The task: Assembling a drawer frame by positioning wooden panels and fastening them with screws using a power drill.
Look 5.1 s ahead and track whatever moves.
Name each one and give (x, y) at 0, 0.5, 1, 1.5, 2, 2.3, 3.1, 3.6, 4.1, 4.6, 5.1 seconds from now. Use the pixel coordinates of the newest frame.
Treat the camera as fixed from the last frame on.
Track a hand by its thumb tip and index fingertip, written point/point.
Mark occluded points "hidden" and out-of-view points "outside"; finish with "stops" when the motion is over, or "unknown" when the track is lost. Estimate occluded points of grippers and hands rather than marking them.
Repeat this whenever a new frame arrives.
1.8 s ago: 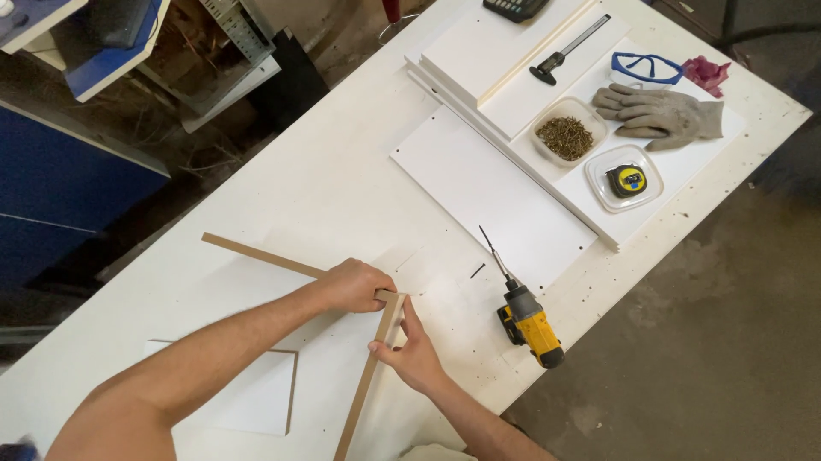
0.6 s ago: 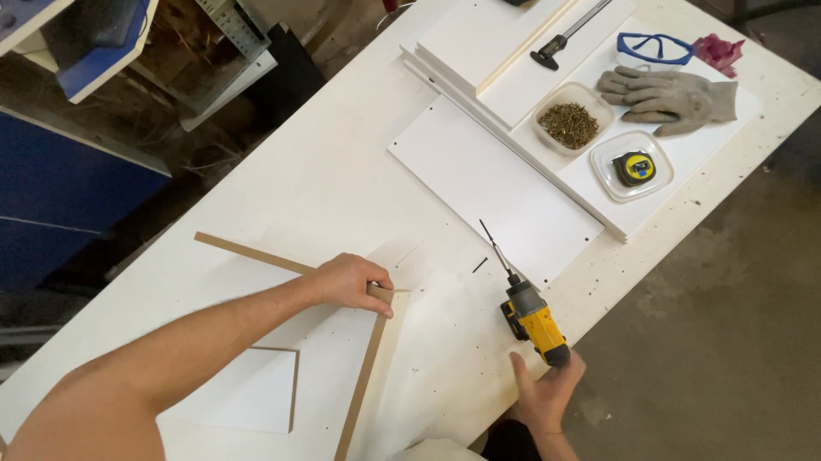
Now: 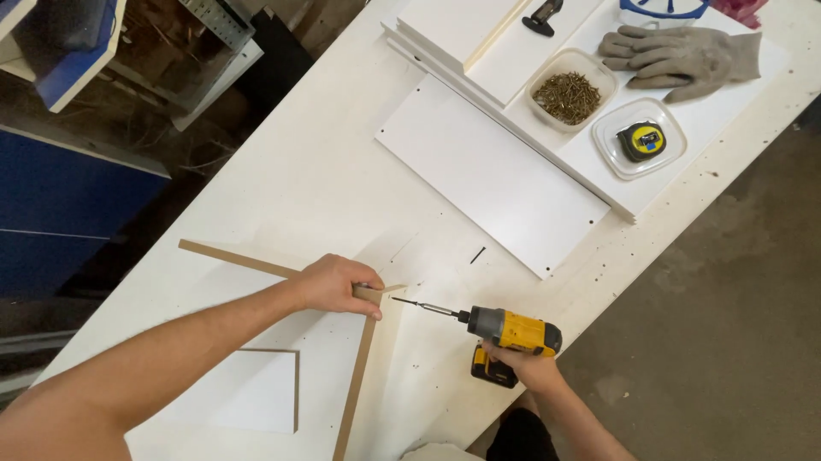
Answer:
yellow and black cordless drill: (509, 333) (498, 324) (489, 321) (481, 320) (477, 319) stops
black screw: (404, 301) (398, 297) (396, 295) (393, 295) stops
left hand: (378, 317)/(376, 299) (377, 316)/(376, 297) (379, 317)/(369, 302) (380, 315)/(376, 296) (379, 317)/(375, 298) (377, 317)/(378, 295) (355, 301)/(366, 296) (357, 301)/(369, 296) (356, 303)/(368, 298) (373, 314)/(383, 292) (378, 323)/(380, 292)
right hand: (485, 344)/(498, 346) (469, 338)/(477, 341) (462, 337)/(469, 338) (455, 336)/(456, 331) (454, 338)/(457, 336) (451, 336)/(452, 332) (450, 334)/(462, 341) (449, 331)/(448, 329) (451, 334)/(452, 333) (449, 330)/(468, 343) (447, 335)/(461, 342)

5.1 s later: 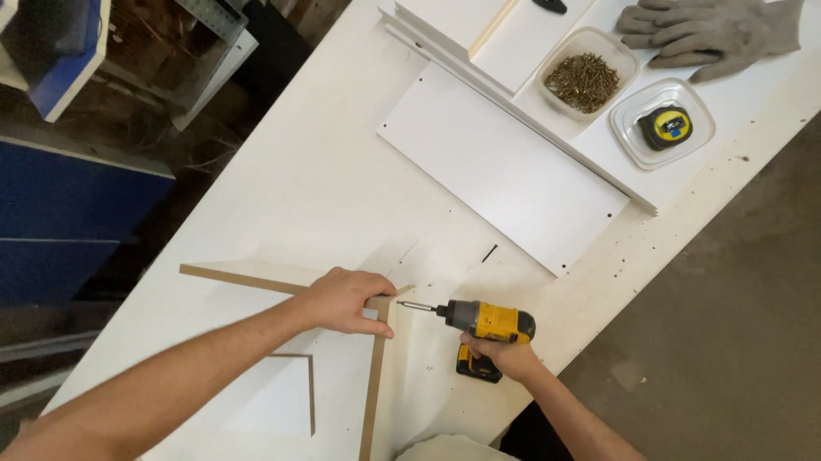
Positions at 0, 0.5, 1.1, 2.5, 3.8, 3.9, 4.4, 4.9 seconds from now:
yellow and black cordless drill: (489, 324) (527, 334) (570, 309) (607, 437) (519, 326) (517, 325) stops
white wooden panel with screw holes: (384, 380) (390, 404) stops
black screw: (489, 254) (489, 254) (489, 254) outside (432, 297) stops
left hand: (391, 334)/(391, 299) (370, 308)/(386, 295) (465, 274)/(464, 271) outside (379, 309)/(397, 294) stops
right hand: (462, 339)/(476, 346) (509, 333)/(514, 326) (547, 320)/(554, 310) (571, 443)/(577, 414) (493, 332)/(496, 339) (492, 331)/(494, 339) (491, 329)/(493, 337) (486, 328)/(488, 335)

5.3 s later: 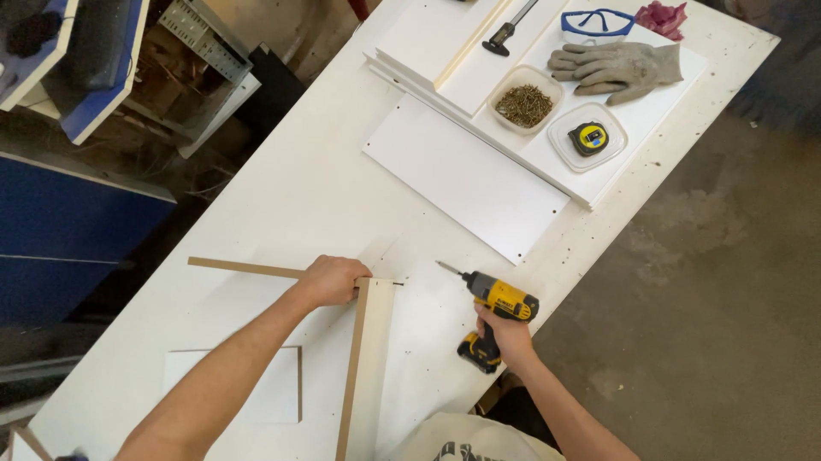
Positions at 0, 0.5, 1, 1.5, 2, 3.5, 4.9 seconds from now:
yellow and black cordless drill: (499, 302) (506, 281) (501, 278) stops
white wooden panel with brown edge: (275, 270) (269, 278) (325, 310) (411, 366) (440, 371) (459, 358) (420, 343)
white wooden panel with screw holes: (366, 371) (358, 378) (384, 410) outside outside outside outside
black screw: (399, 283) (396, 287) (435, 349) hidden hidden hidden (486, 423)
left hand: (357, 294)/(368, 283) (380, 354)/(354, 332) (384, 417)/(388, 397) outside outside outside (406, 377)/(415, 380)
right hand: (473, 304)/(478, 317) (493, 286)/(500, 269) (506, 319)/(523, 297) (484, 406)/(469, 406) (496, 400)/(484, 391) (505, 402)/(496, 396) (502, 419)/(490, 400)

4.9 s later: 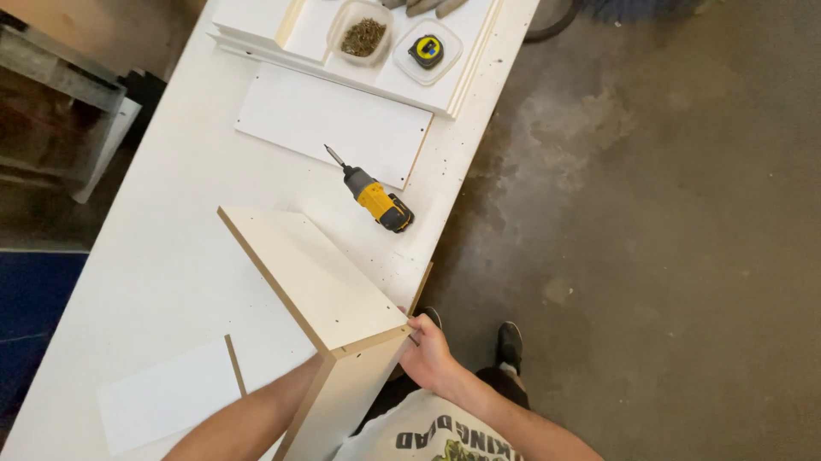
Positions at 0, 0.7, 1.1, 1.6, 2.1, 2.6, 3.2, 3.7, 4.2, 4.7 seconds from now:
white wooden panel with brown edge: (312, 277) (304, 261) (277, 247) (287, 259) (297, 250) (274, 279) (124, 303) outside outside (30, 450)
white wooden panel with screw holes: (341, 407) (373, 392) (358, 379) (360, 380) (357, 371) (323, 389) outside outside outside outside
black screw: (413, 339) hidden hidden hidden hidden (388, 335) (73, 452) (132, 459) outside (256, 407)
left hand: (339, 328)/(349, 328) (363, 377)/(378, 382) unknown
right hand: (409, 323)/(397, 311) (407, 307)/(403, 303) (401, 305)/(407, 309) (404, 304)/(391, 299) (402, 290)/(397, 296) (369, 306)/(352, 306) outside outside outside (251, 433)/outside

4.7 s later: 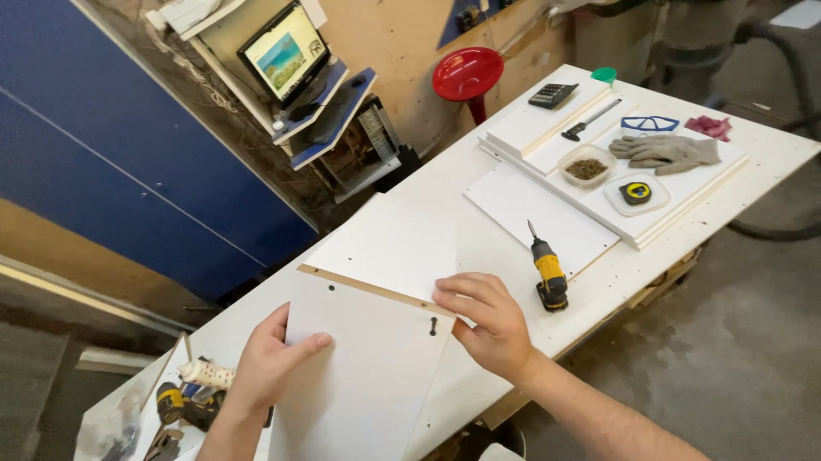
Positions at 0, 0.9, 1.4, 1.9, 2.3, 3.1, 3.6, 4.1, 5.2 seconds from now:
yellow and black cordless drill: (549, 273) (549, 273) (549, 273) (549, 273) (546, 272) (597, 458) (593, 454) (596, 447) (589, 443)
white wooden panel with brown edge: (385, 250) (458, 280) (480, 281) (479, 276) (479, 276) (488, 283) stops
white wooden panel with screw holes: (353, 378) (461, 399) (484, 391) (484, 389) (478, 399) stops
black screw: (432, 327) (526, 368) (541, 369) (540, 363) (542, 368) (546, 378) (548, 374) stops
left hand: (330, 336)/(323, 314) (481, 383)/(463, 380) (500, 382)/(487, 378) (496, 353)/(488, 370) (492, 339)/(498, 319) (509, 323)/(502, 328) (501, 327)/(499, 328) stops
right hand: (451, 313)/(437, 297) (535, 356)/(523, 363) (545, 351)/(533, 362) (562, 344)/(569, 342) (538, 281)/(553, 266) (569, 444)/outside (567, 439)/(571, 456) (571, 433)/(574, 454) (561, 432)/(567, 455)

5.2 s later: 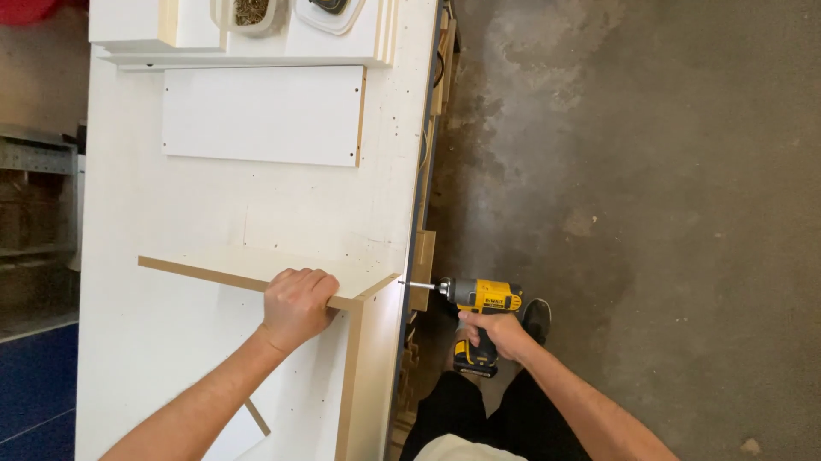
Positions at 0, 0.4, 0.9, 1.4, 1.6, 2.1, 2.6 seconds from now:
yellow and black cordless drill: (484, 301) (478, 299) (465, 327) (511, 351) (552, 353) (579, 347) (454, 240)
white wooden panel with brown edge: (263, 271) (261, 270) (260, 270) (253, 276) (251, 285) (238, 305) (220, 313)
white wooden panel with screw holes: (368, 380) (368, 380) (368, 380) (363, 385) (363, 389) (380, 404) (369, 374)
left hand: (324, 290)/(323, 299) (323, 291)/(324, 298) (305, 297)/(315, 299) (303, 292)/(309, 298) (316, 299)/(322, 287) (365, 302)/(348, 297) (369, 335)/(323, 305)
right hand: (458, 315)/(476, 331) (450, 312)/(467, 329) (451, 335)/(460, 339) (495, 362)/(502, 340) (532, 361)/(544, 363) (553, 358)/(565, 341) (439, 264)/(437, 252)

